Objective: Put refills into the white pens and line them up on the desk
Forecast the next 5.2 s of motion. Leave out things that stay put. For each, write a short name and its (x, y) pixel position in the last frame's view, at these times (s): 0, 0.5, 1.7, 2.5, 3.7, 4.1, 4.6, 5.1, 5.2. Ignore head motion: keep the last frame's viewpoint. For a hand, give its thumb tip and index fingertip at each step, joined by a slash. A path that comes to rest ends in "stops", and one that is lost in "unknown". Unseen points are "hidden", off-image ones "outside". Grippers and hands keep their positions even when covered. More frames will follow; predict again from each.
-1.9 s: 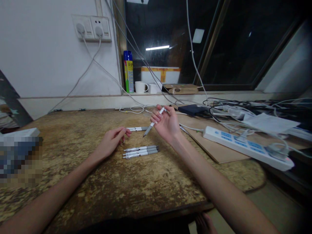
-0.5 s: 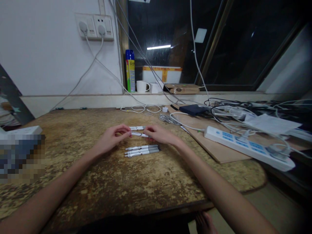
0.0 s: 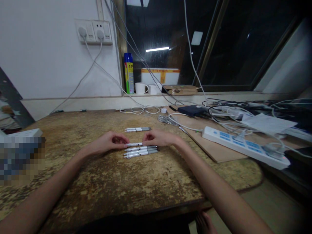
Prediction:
white pen with grey grip: (137, 131) (137, 131) (138, 134) (133, 132) (130, 132) (128, 133) (128, 135) stops
left hand: (128, 147)/(130, 146) (128, 147)/(130, 148) (127, 136)/(130, 135) (130, 134)/(132, 132) (127, 133)/(128, 135) (129, 135)/(130, 134) (130, 137)/(134, 133) stops
right hand: (143, 145)/(144, 146) (143, 139)/(145, 142) (147, 133)/(146, 132) (140, 135)/(140, 136) (137, 132)/(138, 134) (135, 133)/(134, 134) stops

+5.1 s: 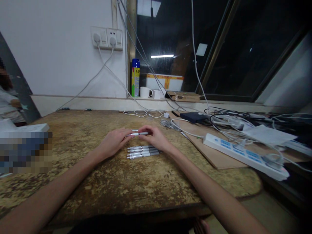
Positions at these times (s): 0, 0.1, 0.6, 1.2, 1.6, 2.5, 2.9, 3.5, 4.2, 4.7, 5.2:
white pen with grey grip: (135, 135) (135, 135) (134, 135) (135, 134) (135, 134) (135, 135) (134, 134) (132, 134) (132, 133) (126, 132) (127, 132)
grey pen grip section: (143, 133) (144, 133) hidden hidden hidden (144, 132) (146, 131) (150, 129) (151, 130) (161, 124) (162, 124)
thin pen refill: hidden hidden hidden hidden hidden hidden (139, 132) (140, 132) (140, 131) (147, 122) (147, 122)
left hand: (134, 137)/(137, 135) (134, 138)/(138, 135) (133, 137)/(135, 136) (133, 137)/(134, 136) (133, 137)/(135, 136) (133, 137)/(138, 136) (135, 136)/(139, 134) (132, 135)/(138, 133) (132, 135)/(137, 132) (129, 132)/(132, 131) (130, 133)/(132, 132)
right hand: (139, 136)/(138, 134) (139, 135)/(137, 135) (139, 134)/(138, 136) (139, 134)/(139, 132) (139, 133)/(140, 132) (139, 134)/(140, 132) (141, 134)/(141, 133) (146, 130)/(144, 130) (143, 128)/(144, 135) (154, 121)/(154, 125) (153, 122)/(153, 126)

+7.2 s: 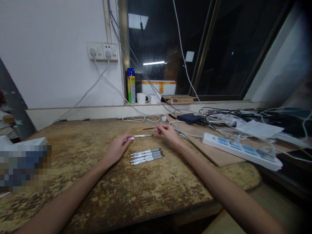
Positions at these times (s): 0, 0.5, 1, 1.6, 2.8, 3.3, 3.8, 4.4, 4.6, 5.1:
thin pen refill: (148, 129) (148, 128) (149, 128) (145, 129) (150, 127) (147, 130) (144, 134) (144, 135) (144, 135) (141, 133)
right hand: (156, 124)/(155, 132) (157, 123)/(156, 133) (157, 122)/(157, 132) (153, 128)/(153, 131) (158, 122)/(158, 133) (156, 123)/(156, 134) (149, 131)/(149, 136) (147, 133)/(147, 137) (148, 132)/(148, 136) (153, 128)/(151, 128)

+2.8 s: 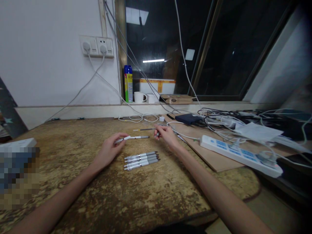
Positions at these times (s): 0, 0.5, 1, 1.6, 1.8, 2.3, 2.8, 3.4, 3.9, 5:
white pen with grey grip: (124, 139) (125, 138) (127, 140) (128, 143) (128, 142) (125, 141) (128, 141) (131, 142) stops
grey pen grip section: (158, 134) (157, 136) (151, 135) (149, 136) (150, 135) (151, 131) (145, 134) (142, 140) stops
thin pen refill: (146, 129) (143, 133) (139, 137) (139, 139) (139, 139) (137, 136) (137, 138) hidden hidden hidden
left hand: (126, 141)/(129, 138) (127, 139)/(130, 137) (129, 142)/(133, 138) (130, 144)/(134, 140) (130, 143)/(134, 140) (128, 141)/(132, 138) (130, 142)/(133, 139) (132, 144)/(136, 141) stops
right hand: (155, 125)/(155, 135) (153, 126)/(153, 137) (144, 135)/(145, 139) (142, 137)/(143, 140) (144, 135)/(143, 140) (149, 131)/(147, 130) (143, 135)/(141, 134) (138, 138)/(138, 138) stops

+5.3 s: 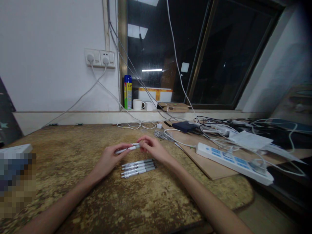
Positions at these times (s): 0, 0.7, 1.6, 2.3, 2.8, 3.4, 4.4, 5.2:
white pen with grey grip: (130, 149) (130, 148) (134, 148) (154, 139) (155, 138) stops
grey pen grip section: (138, 146) (139, 147) (126, 159) (148, 148) (149, 146) stops
left hand: (131, 150)/(135, 147) (131, 150)/(134, 147) (132, 147)/(136, 146) (125, 146)/(128, 147) (127, 149)/(130, 151) (127, 150)/(131, 153) stops
right hand: (140, 144)/(137, 144) (139, 143)/(137, 146) (141, 138)/(138, 141) (160, 126)/(161, 131) (164, 125)/(162, 127) stops

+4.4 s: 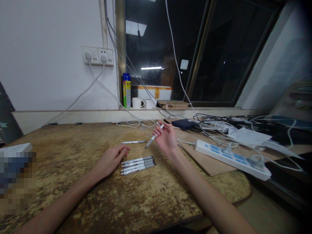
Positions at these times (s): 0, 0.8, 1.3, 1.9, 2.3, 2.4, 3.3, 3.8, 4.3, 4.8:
white pen with grey grip: (155, 136) (155, 136) (156, 132) (141, 137) (135, 146) (136, 147) (136, 159) stops
left hand: (127, 149)/(131, 152) (127, 149)/(131, 153) (127, 149)/(131, 151) (128, 147)/(131, 143) (128, 147)/(129, 148) (127, 148)/(128, 148) (128, 159)/(130, 159) (127, 154)/(130, 158) (127, 152)/(130, 156) (124, 151)/(128, 149)
right hand: (164, 122)/(163, 124) (164, 122)/(162, 123) (165, 121)/(162, 124) (140, 139)/(140, 135) (139, 144)/(141, 147) (141, 144)/(143, 148) (142, 156)/(145, 158) (147, 143)/(145, 144) (145, 144)/(144, 142) (145, 143)/(145, 144)

